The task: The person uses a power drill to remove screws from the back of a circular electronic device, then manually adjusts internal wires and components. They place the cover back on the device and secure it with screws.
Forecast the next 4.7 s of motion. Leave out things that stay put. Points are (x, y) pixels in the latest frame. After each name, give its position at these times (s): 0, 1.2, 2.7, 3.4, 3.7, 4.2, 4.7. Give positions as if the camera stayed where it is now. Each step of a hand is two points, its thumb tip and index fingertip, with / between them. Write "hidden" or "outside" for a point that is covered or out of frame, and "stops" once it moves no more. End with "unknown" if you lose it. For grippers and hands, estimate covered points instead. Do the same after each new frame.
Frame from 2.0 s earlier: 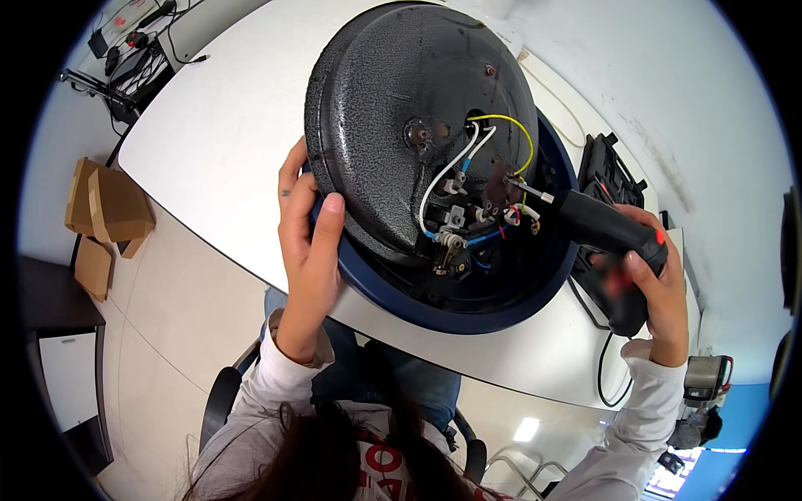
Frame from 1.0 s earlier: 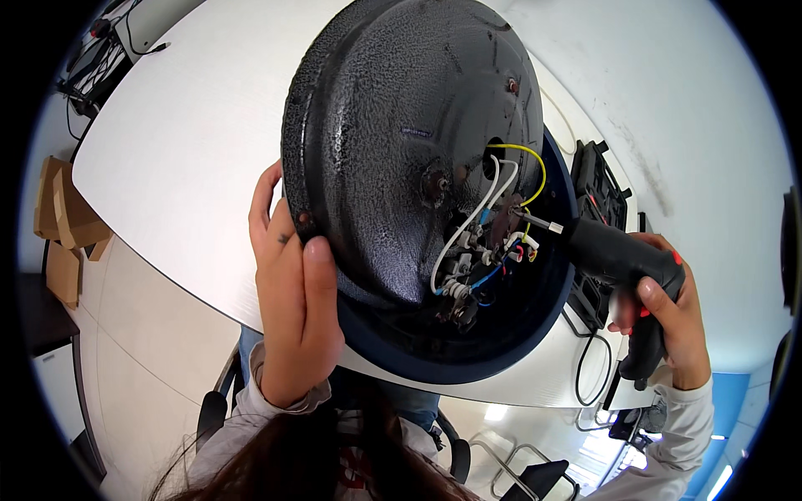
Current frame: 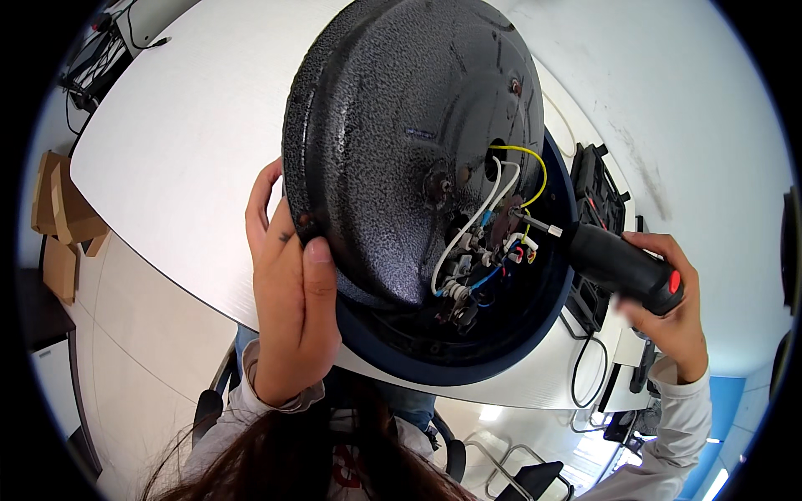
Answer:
black and red cordless drill: (623, 266) (617, 273) (610, 263) (605, 265) (605, 267) (611, 271) (615, 271)
round black metal plate with wires: (412, 150) (415, 149) (421, 158) (422, 153) (429, 151) (434, 147) (433, 146)
left hand: (310, 237)/(342, 210) (318, 239)/(343, 217) (327, 43)/(348, 13) (353, 29)/outside (320, 60)/(354, 20) (324, 63)/(356, 20) (324, 66)/(357, 21)
right hand: (617, 312)/(627, 241) (613, 308)/(625, 252) (628, 288)/(614, 253) (627, 286)/(607, 264) (626, 294)/(610, 262) (617, 300)/(609, 252) (613, 306)/(610, 246)

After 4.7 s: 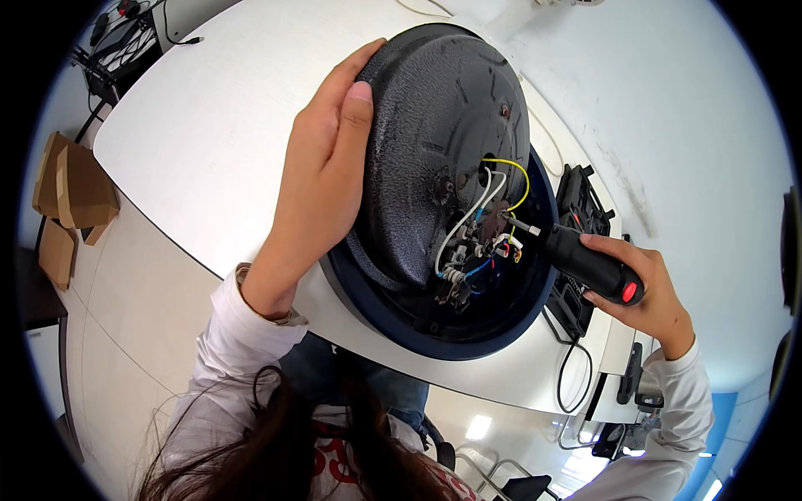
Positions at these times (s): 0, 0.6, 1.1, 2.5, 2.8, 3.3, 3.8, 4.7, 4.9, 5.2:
black and red cordless drill: (591, 266) (582, 268) (587, 267) (632, 217) (627, 224) (627, 220) (623, 226) (633, 272) (622, 291) (623, 297)
round black metal plate with wires: (440, 153) (441, 153) hidden (445, 131) (445, 131) (445, 131) (445, 131) (443, 161) (445, 165) (442, 168)
right hand: (592, 298)/(585, 242) (606, 289)/(578, 253) (612, 282)/(574, 258) (626, 258)/(689, 244) (508, 244)/(517, 230) (542, 197)/(515, 203) (519, 210)/(516, 214) (530, 259)/(517, 250) (506, 266)/(499, 254) (515, 264)/(508, 253)

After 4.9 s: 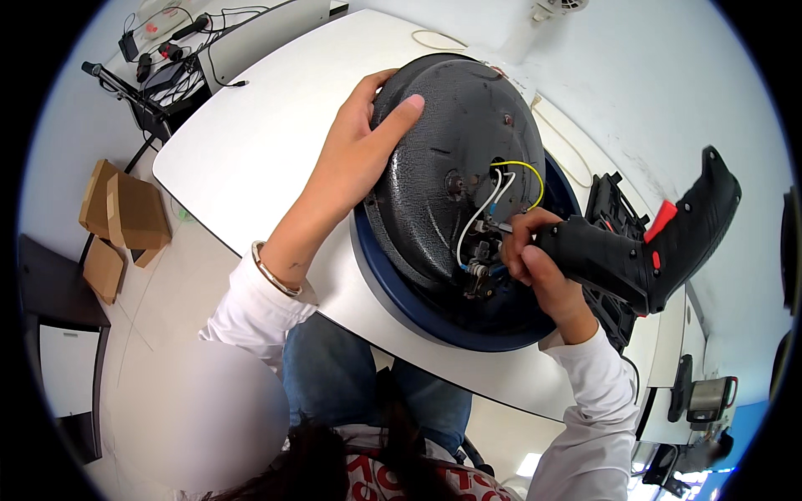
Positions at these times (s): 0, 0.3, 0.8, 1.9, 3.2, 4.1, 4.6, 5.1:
black and red cordless drill: (639, 264) (639, 269) (653, 262) (670, 290) (665, 312) (659, 340) (621, 307) (613, 309)
round black metal plate with wires: (455, 169) (453, 171) (452, 173) (404, 158) (404, 158) (404, 158) (419, 149) (438, 148)
left hand: (423, 96)/(408, 80) (424, 100)/(412, 90) (393, 89)/(422, 101) (605, 243)/(621, 147) (656, 366)/(681, 276) (638, 376)/(665, 311) (410, 209)/(392, 179) (417, 204)/(414, 217)
right hand: (519, 253)/(515, 246) (526, 248)/(524, 245) (515, 247)/(522, 244) (532, 261)/(530, 239) (517, 264)/(515, 232) (514, 213)/(530, 243) (514, 215)/(527, 245) (517, 224)/(539, 259)

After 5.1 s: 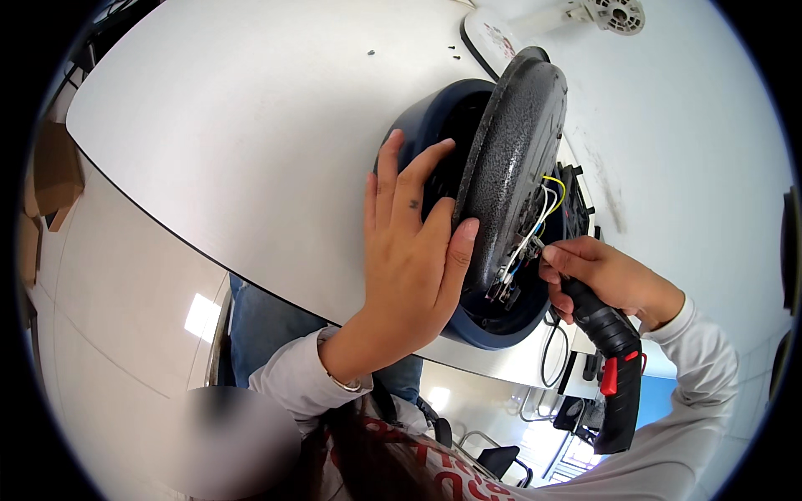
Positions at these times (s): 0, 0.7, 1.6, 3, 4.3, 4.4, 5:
black and red cordless drill: (614, 344) (613, 348) (653, 288) (555, 333) (580, 328) (580, 327) (582, 316)
round black metal plate with wires: (514, 169) (514, 166) (509, 174) (497, 178) (497, 178) (497, 178) (489, 174)
left hand: (470, 222)/(446, 224) (475, 228)/(451, 223) (471, 221)/(464, 209) (512, 401)/(521, 350) (441, 313)/(414, 261) (438, 296)/(395, 230) (415, 230)/(410, 193)
right hand: (544, 248)/(556, 284) (549, 249)/(567, 282) (564, 255)/(574, 256) (578, 391)/(590, 319) (581, 375)/(572, 329) (580, 373)/(572, 327) (586, 366)/(573, 313)

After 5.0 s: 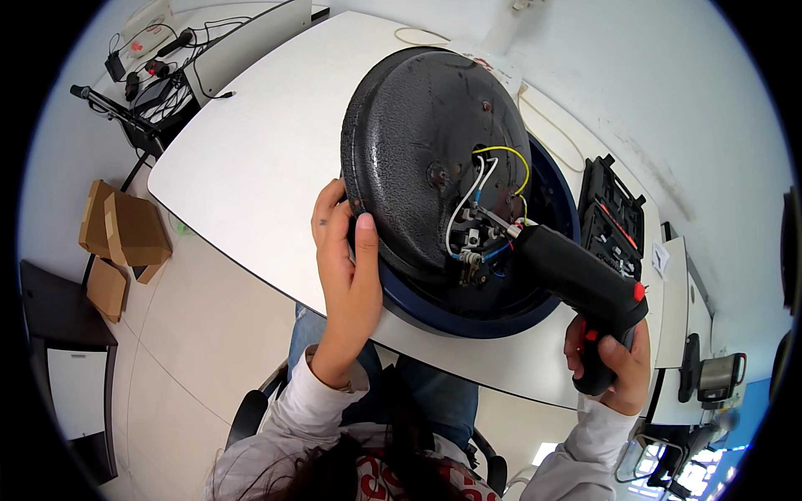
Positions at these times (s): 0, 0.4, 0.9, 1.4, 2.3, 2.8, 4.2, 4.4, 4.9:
black and red cordless drill: (589, 284) (586, 282) (603, 249) (601, 254) (602, 255) (600, 260) (598, 270) (597, 270) (592, 264)
left hand: (364, 216)/(368, 195) (366, 222)/(368, 204) (372, 227)/(376, 223) unknown
right hand: (603, 345)/(585, 288) (603, 360)/(605, 297) (631, 313)/(627, 271) (628, 322)/(630, 275) (622, 329)/(631, 262) (617, 333)/(629, 259) (604, 354)/(623, 267) (604, 353)/(621, 268) (600, 330)/(631, 249)

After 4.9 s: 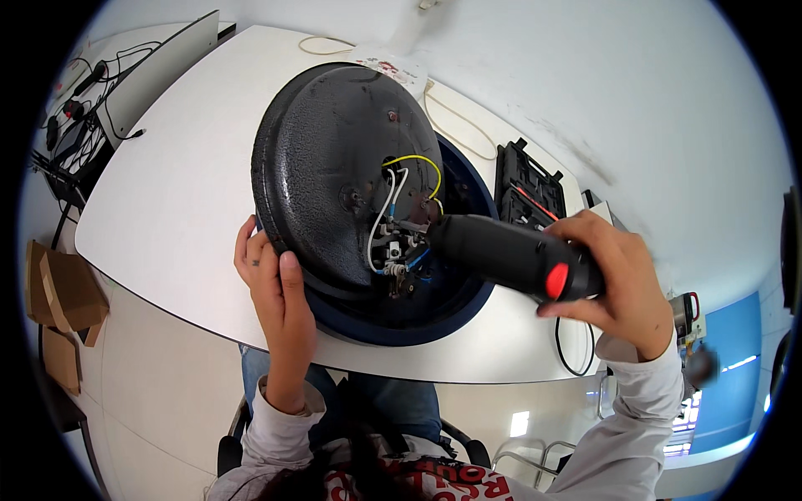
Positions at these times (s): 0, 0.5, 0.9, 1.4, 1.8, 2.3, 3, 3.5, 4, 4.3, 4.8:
black and red cordless drill: (516, 257) (508, 263) (510, 259) (511, 260) (514, 254) (515, 253) (517, 251) (518, 249) (521, 252) (517, 239) (541, 237)
left hand: (285, 254)/(289, 231) (282, 251)/(285, 229) (283, 251)/(285, 227) (290, 251)/(294, 248) (291, 251)/(295, 246) (292, 252)/(295, 243) (290, 251)/(295, 242) (290, 252)/(294, 241) (299, 249)/(302, 238) (306, 246)/(294, 231) (149, 205)/(142, 185)
right hand: (536, 315)/(553, 236) (529, 305)/(569, 244) (551, 293)/(539, 229) (532, 302)/(532, 218) (533, 294)/(535, 213) (532, 297)/(543, 222) (525, 312)/(565, 227) (526, 330)/(572, 243) (528, 337)/(553, 216) (524, 281)/(526, 168) (598, 295)/(573, 286)

